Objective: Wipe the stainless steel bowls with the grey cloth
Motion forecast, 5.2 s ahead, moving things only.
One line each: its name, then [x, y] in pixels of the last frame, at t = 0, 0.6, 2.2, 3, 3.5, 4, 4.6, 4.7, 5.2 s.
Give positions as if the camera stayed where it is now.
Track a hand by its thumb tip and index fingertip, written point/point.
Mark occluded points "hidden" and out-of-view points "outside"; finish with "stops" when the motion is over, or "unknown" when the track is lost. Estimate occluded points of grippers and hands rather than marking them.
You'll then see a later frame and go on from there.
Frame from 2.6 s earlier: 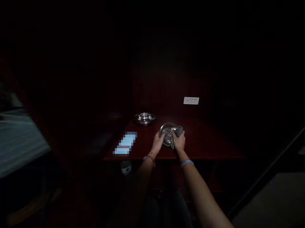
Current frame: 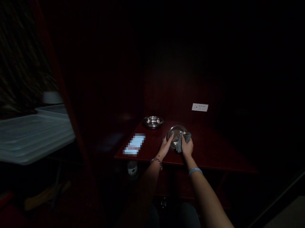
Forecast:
right hand: [183, 136]/[186, 135] [179, 137]/[183, 135] [179, 138]/[183, 137] [181, 137]/[186, 138] [178, 138]/[184, 138] [176, 139]/[182, 134] [177, 140]/[185, 133] [178, 140]/[186, 133] [180, 138]/[187, 135]

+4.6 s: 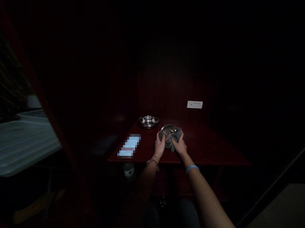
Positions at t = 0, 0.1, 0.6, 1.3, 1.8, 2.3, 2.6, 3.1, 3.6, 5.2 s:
left hand: [164, 135]/[162, 132] [166, 136]/[162, 133] [169, 137]/[167, 132] [160, 133]/[160, 130] [163, 133]/[164, 131] [163, 133]/[165, 130] [165, 134]/[166, 131] [166, 134]/[168, 131] stops

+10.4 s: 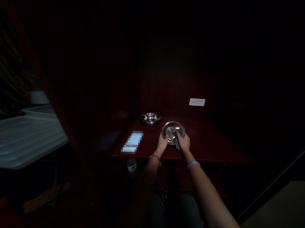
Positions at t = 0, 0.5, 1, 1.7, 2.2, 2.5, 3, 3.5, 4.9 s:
left hand: [170, 135]/[167, 129] [170, 133]/[166, 127] [174, 136]/[174, 131] [169, 131]/[169, 128] stops

